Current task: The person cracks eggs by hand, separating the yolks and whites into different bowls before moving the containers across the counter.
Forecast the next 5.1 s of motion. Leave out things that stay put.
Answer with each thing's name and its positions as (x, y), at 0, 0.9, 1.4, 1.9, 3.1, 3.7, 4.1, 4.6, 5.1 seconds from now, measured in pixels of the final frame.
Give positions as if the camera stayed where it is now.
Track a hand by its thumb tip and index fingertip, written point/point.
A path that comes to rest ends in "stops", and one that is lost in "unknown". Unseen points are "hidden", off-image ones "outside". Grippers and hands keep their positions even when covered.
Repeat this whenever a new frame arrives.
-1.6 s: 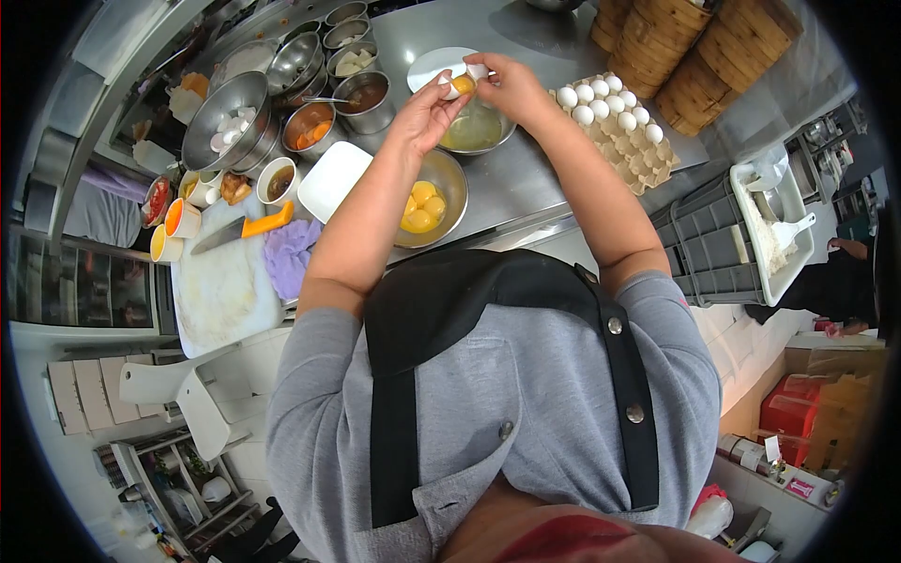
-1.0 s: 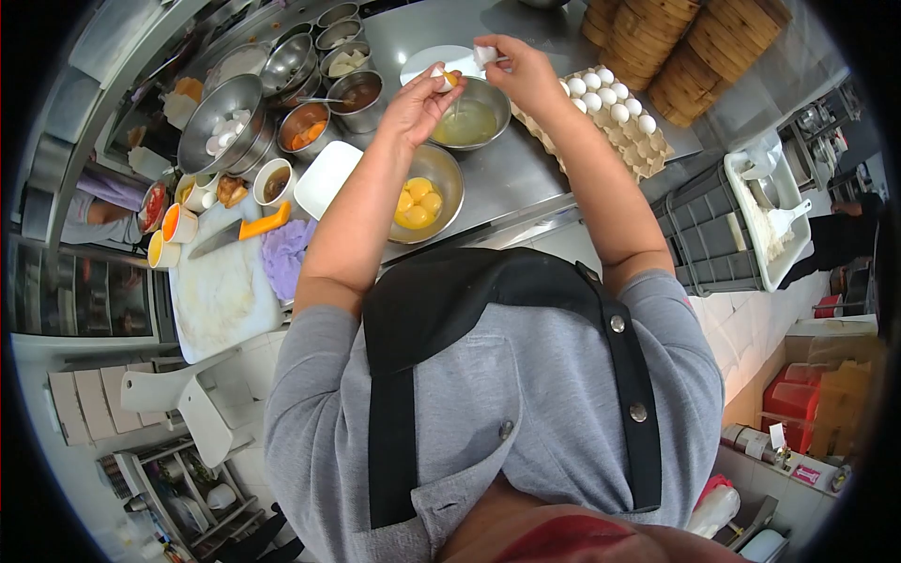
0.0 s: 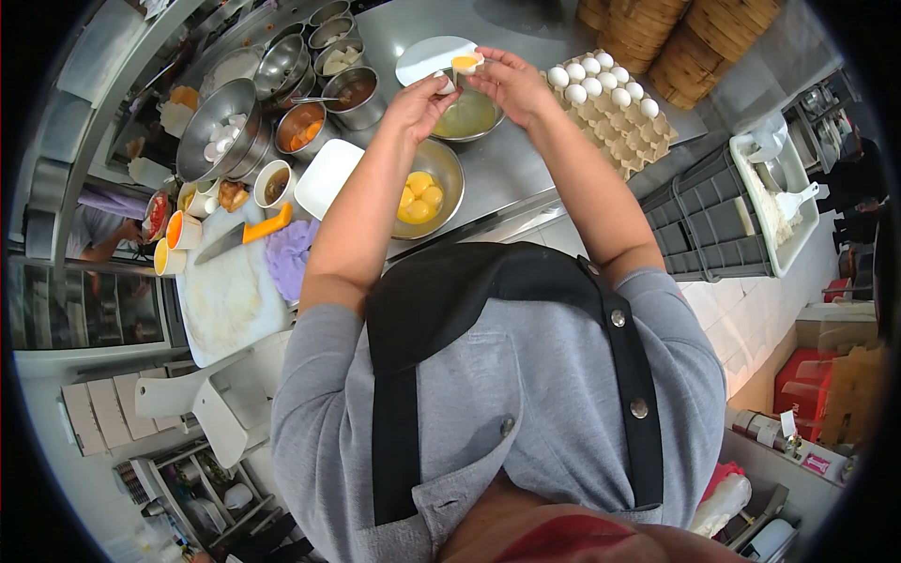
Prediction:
white egg: (463, 68) (462, 70) (454, 66) (446, 67) (462, 84) (470, 44) (434, 136) (401, 165) (200, 114)
left hand: (443, 77)/(449, 73) (440, 60)/(448, 63) (439, 66)/(450, 62) (437, 65)/(449, 60) (442, 85)/(450, 91) (458, 103)/(461, 74) (403, 77)/(402, 66) (383, 151)/(405, 145) (195, 108)/(194, 100)
right hand: (481, 63)/(477, 54) (476, 76)/(472, 57) (468, 69)/(464, 49) (485, 41)/(479, 18) (479, 83)/(471, 74) (486, 44)/(478, 33) (448, 138)/(431, 121) (420, 178)/(404, 149) (568, 89)/(573, 78)

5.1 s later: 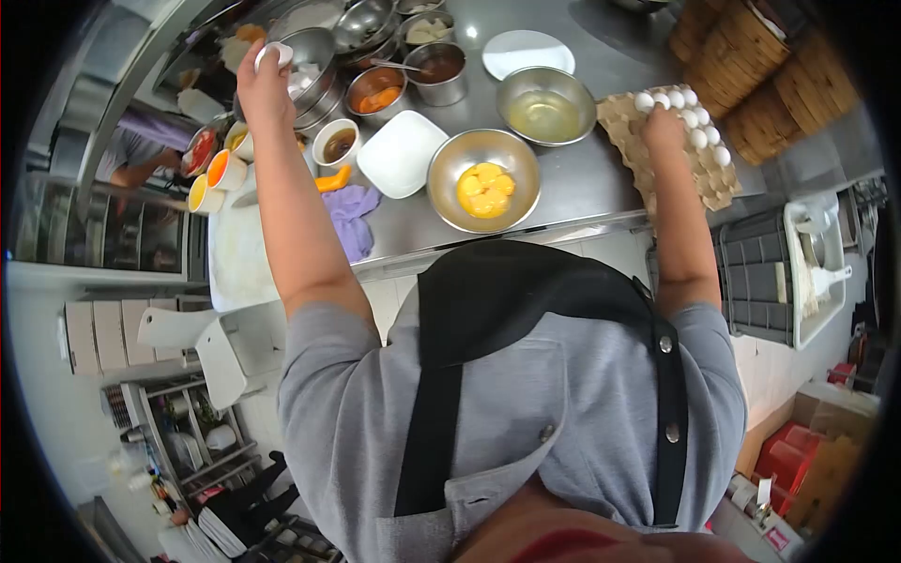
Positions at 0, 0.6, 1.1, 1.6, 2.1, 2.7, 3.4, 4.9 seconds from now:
white egg: (659, 115) (628, 179) (614, 202) (566, 95) (553, 84) (555, 81) (560, 70) (551, 76)
left hand: (271, 47)/(270, 39) (492, 100)/(499, 87) (572, 151)/(583, 141) (567, 98)/(580, 81) (551, 86)/(561, 79) (547, 78)/(552, 76) (535, 80)/(531, 62) (545, 75)/(538, 56)
right hand: (652, 118)/(659, 108) (620, 193)/(633, 169) (604, 211)/(619, 195) (575, 87)/(576, 86) (551, 94)/(549, 73) (552, 85)/(547, 70) (578, 69)/(572, 58) (562, 81)/(560, 65)

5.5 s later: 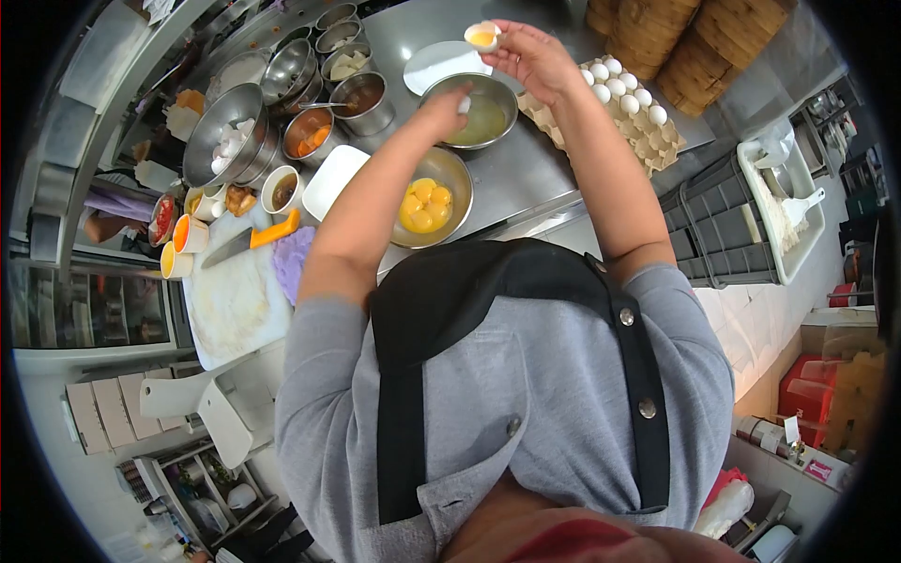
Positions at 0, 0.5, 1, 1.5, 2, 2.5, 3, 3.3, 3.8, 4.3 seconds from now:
white egg: (481, 37) (437, 156) (386, 176) hidden hidden hidden hidden hidden hidden hidden
white egg: (657, 114) (657, 114) (657, 114) (662, 97) (666, 108) (556, 194) (547, 194) (514, 138) (470, 100) (470, 87)
left hand: (457, 107)/(461, 81) (407, 94)/(408, 67) (359, 176)/(387, 152) (203, 143)/(190, 139) (317, 105)/(316, 87) (445, 131)/(454, 116) (473, 136)/(482, 121) (502, 142)/(517, 115) (470, 103)/(480, 86) (468, 91)/(477, 77)
right hand: (502, 36)/(490, 27) (452, 162)/(432, 148) (415, 178)/(402, 157) (654, 101)/(658, 89) (656, 109)/(672, 100) (550, 205)/(562, 184) (542, 202)/(556, 182) (525, 132)/(519, 132) (477, 109)/(469, 89) (468, 99)/(466, 79)

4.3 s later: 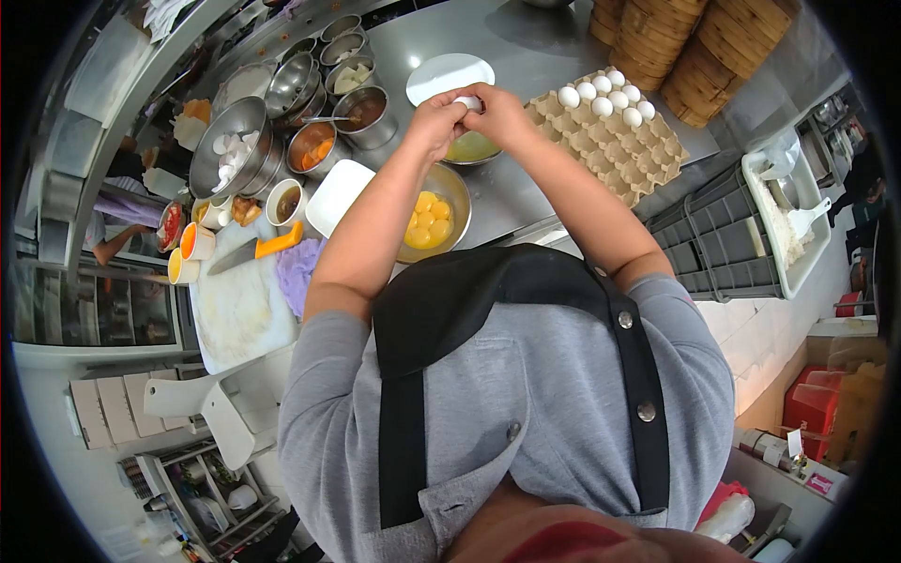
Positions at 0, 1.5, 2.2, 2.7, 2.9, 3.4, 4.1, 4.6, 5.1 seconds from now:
white egg: (467, 104) (464, 91) (437, 100) (463, 98) (468, 99) (484, 75) (423, 176) (477, 108) hidden
white egg: (632, 117) (632, 117) (632, 117) (632, 117) (632, 117) (632, 117) (632, 117) (632, 117) (622, 100)
left hand: (466, 107)/(475, 93) (446, 98)/(447, 78) (446, 104)/(450, 87) (452, 101)/(455, 84) (459, 100)/(459, 84) (463, 112)/(463, 101) (417, 106)/(416, 82) (435, 109)/(449, 92) (205, 127)/(193, 130)
right hand: (465, 115)/(464, 95) (489, 83)/(480, 75) (471, 58)/(464, 42) (487, 91)/(481, 80) (486, 97)/(483, 87) (500, 65)/(490, 64) (448, 176)/(429, 159) (490, 109)/(487, 91) (625, 113)/(630, 98)

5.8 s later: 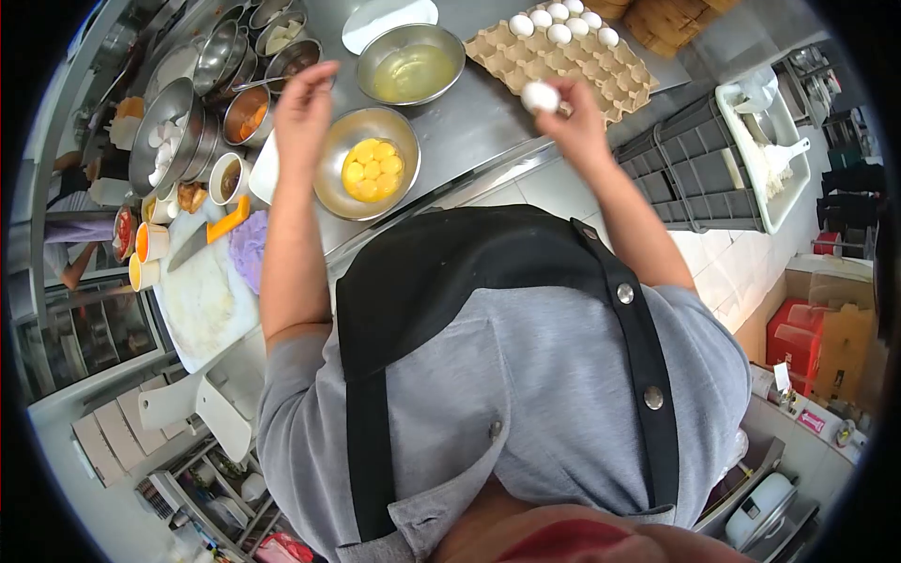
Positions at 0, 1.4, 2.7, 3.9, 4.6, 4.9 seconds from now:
white egg: (541, 97) (409, 55) (414, 26) (378, 41) (405, 34) (408, 36)
left hand: (323, 84)/(328, 66) (412, 62)/(425, 41) (369, 51)/(376, 42) (370, 42)/(382, 29) (386, 31)/(389, 19) (381, 33)/(382, 23)
right hand: (538, 109)/(550, 85) (421, 65)/(410, 43) (432, 19)/(419, 14) outside (419, 17)/(417, 25) (422, 21)/(411, 27)

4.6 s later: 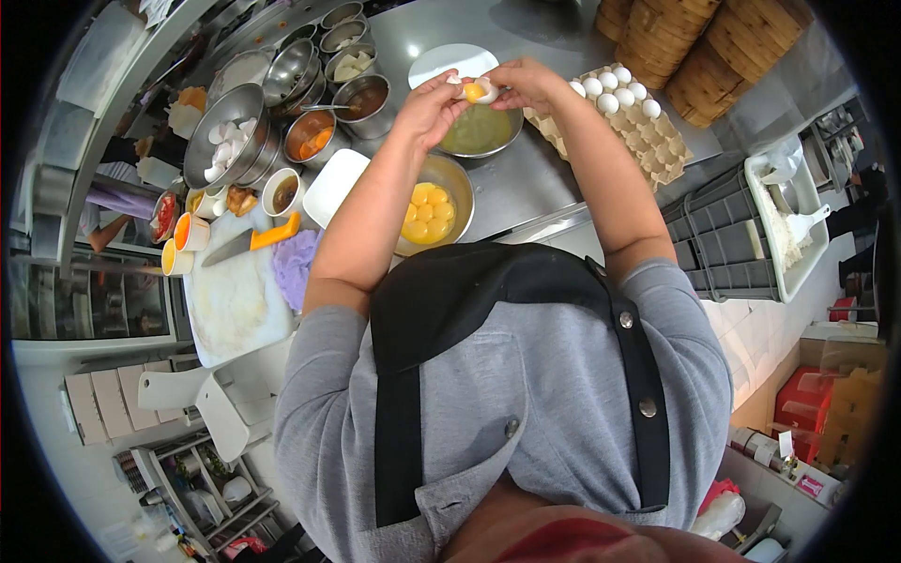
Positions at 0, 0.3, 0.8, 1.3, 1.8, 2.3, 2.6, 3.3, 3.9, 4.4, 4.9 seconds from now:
white egg: (474, 90) (477, 92) (482, 33) (484, 68) (479, 74) (476, 82) (474, 83) (480, 68) (441, 137) (391, 195) (195, 138)
left hand: (458, 85)/(460, 73) (452, 86)/(454, 75) (460, 101)/(460, 91) (453, 98)/(446, 79) (447, 94)/(445, 78) (442, 97)/(439, 79) (440, 98)/(437, 80) (439, 90)/(438, 75) (410, 133)/(413, 105) (370, 198)/(394, 170) (186, 140)/(193, 130)
right hand: (488, 76)/(484, 82) (490, 80)/(478, 83) (500, 26)/(483, 28) (493, 55)/(481, 58) (491, 61)/(479, 64) (486, 70)/(476, 74) (484, 68)/(473, 73) (491, 55)/(478, 61) (453, 120)/(437, 120) (406, 183)/(387, 165) (636, 106)/(645, 100)

